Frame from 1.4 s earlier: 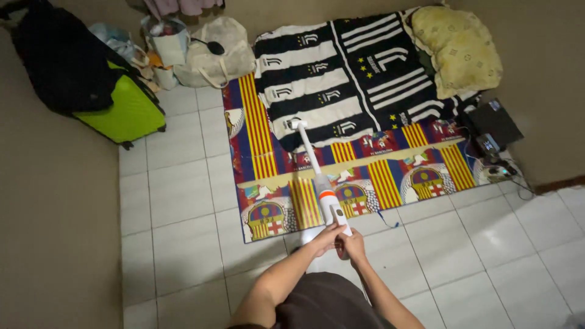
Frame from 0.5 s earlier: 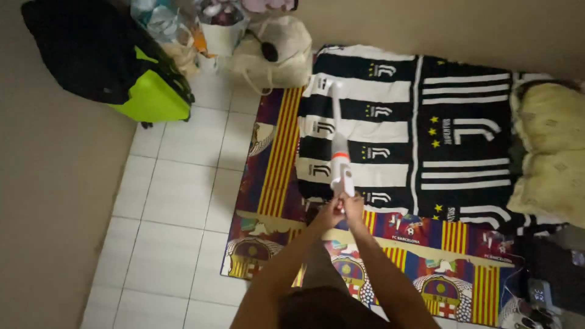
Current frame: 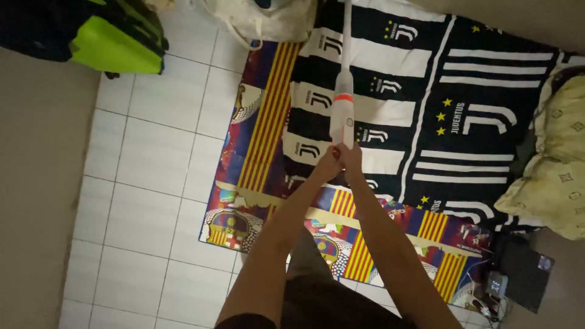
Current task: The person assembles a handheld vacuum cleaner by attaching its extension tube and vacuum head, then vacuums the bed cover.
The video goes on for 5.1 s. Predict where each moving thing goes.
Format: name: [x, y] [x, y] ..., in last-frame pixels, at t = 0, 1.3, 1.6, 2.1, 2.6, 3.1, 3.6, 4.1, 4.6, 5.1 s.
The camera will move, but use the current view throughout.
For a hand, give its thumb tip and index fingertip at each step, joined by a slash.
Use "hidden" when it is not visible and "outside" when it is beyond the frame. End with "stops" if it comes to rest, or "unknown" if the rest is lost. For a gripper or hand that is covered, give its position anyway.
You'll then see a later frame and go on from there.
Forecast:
white handheld stick vacuum with orange ring: [344, 94] [286, 258] [268, 305] outside outside [354, 287] [354, 196] [372, 111] [376, 82] [373, 95]
left hand: [348, 159]/[339, 149] [284, 310]/[279, 293] outside/[264, 328] outside outside outside/[355, 328] [366, 267]/[352, 234] [381, 178]/[367, 145] [382, 151]/[368, 124] [379, 156]/[375, 139]
right hand: [340, 142]/[342, 143] [271, 289]/[290, 264] outside/[268, 307] outside outside [351, 301]/[343, 300] [353, 211]/[340, 218] [370, 136]/[362, 148] [378, 108]/[367, 121] [372, 120]/[365, 130]

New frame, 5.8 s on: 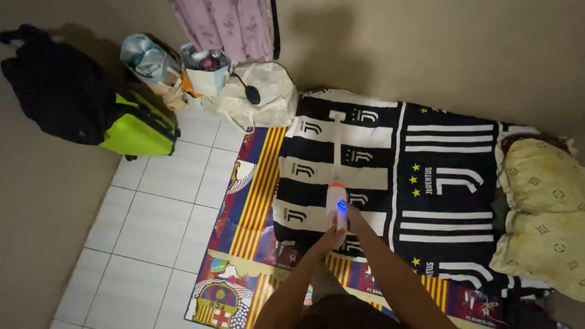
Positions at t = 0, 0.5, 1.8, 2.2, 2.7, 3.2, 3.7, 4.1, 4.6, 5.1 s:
white handheld stick vacuum with orange ring: [336, 182] [324, 225] [304, 323] outside outside outside [342, 276] [370, 217] [367, 153] [364, 154]
left hand: [348, 225]/[347, 225] [337, 279]/[339, 268] outside outside outside outside outside [383, 284]/[370, 258] [384, 199]/[382, 189] [375, 202]/[378, 195]
right hand: [341, 198]/[338, 208] [325, 237]/[322, 245] outside outside outside outside [335, 314]/[335, 308] [364, 251]/[365, 246] [369, 187]/[368, 186] [363, 193]/[363, 181]

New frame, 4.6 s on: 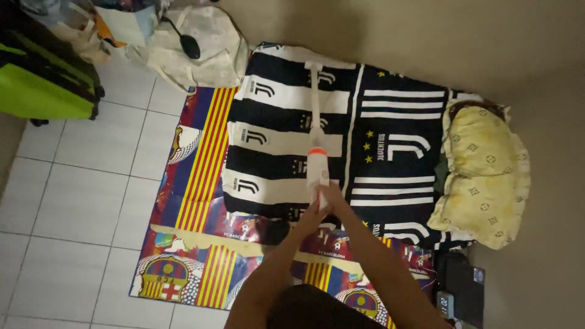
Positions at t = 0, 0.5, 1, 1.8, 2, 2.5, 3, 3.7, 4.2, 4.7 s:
white handheld stick vacuum with orange ring: [317, 149] [315, 147] [293, 209] outside outside outside outside [334, 203] [343, 135] [332, 172]
left hand: [329, 205]/[328, 192] [321, 203]/[325, 195] [290, 274]/[290, 262] outside outside outside outside [343, 265]/[337, 252] [355, 184]/[348, 179] [338, 225]/[336, 218]
right hand: [317, 185]/[316, 182] [311, 188]/[313, 175] [283, 242]/[287, 233] outside/[249, 324] outside outside outside [327, 244]/[325, 239] [339, 168]/[338, 165] [323, 210]/[329, 186]

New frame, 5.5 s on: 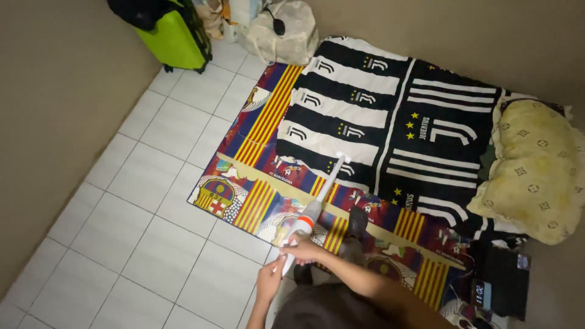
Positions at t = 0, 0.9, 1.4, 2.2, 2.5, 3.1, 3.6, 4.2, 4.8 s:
white handheld stick vacuum with orange ring: [307, 218] [312, 210] [376, 125] [395, 72] [385, 90] [339, 159] [285, 235] [321, 197] [391, 85]
left hand: [287, 259]/[288, 267] [283, 244]/[283, 246] [360, 152]/[359, 158] [395, 96]/[388, 104] [380, 113]/[377, 123] [319, 191]/[318, 205] [249, 273]/[254, 280] [292, 232]/[291, 236] [391, 125]/[383, 123]
right hand: [280, 249]/[290, 242] [284, 232]/[298, 226] [363, 151]/[359, 152] [389, 97]/[383, 102] [375, 115]/[383, 103] [321, 187]/[323, 182] [257, 263]/[262, 257] [296, 223]/[302, 215] [381, 121]/[384, 110]

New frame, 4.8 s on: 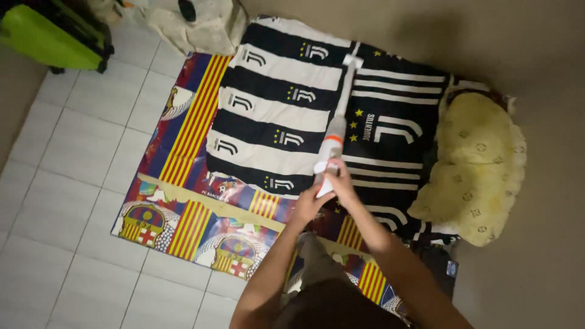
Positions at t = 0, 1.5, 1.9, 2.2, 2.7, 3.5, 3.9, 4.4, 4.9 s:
white handheld stick vacuum with orange ring: [335, 136] [247, 245] [204, 296] [199, 323] [304, 290] [343, 226] [315, 224] [228, 228] [162, 223]
left hand: [333, 195]/[326, 186] [219, 296]/[217, 295] outside outside [260, 318]/[259, 307] [297, 238]/[309, 237] [260, 232]/[272, 229] [170, 230]/[178, 227] [96, 221]/[105, 221]
right hand: [325, 175]/[329, 162] [223, 279]/[230, 266] outside/[184, 312] outside [278, 288]/[283, 281] [319, 231]/[322, 227] [282, 222]/[289, 220] [186, 224]/[204, 218] [117, 223]/[127, 212]

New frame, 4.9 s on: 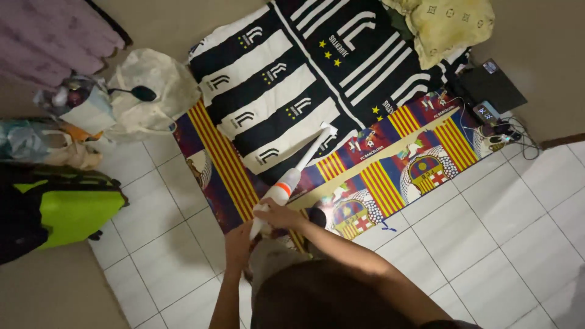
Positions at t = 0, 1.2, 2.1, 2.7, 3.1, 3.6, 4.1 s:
white handheld stick vacuum with orange ring: [285, 186] [222, 204] [421, 108] [420, 45] outside outside [459, 47]
left hand: [250, 222]/[252, 222] [191, 249]/[192, 251] [413, 163]/[404, 144] [435, 101]/[429, 91] [438, 30]/[431, 22] [439, 37]/[436, 36] [469, 71]/[459, 81]
right hand: [259, 218]/[255, 210] [190, 241]/[198, 226] [417, 145]/[410, 141] [432, 83]/[422, 85] [435, 13]/[426, 20] [445, 24]/[439, 24] [499, 74]/[493, 81]

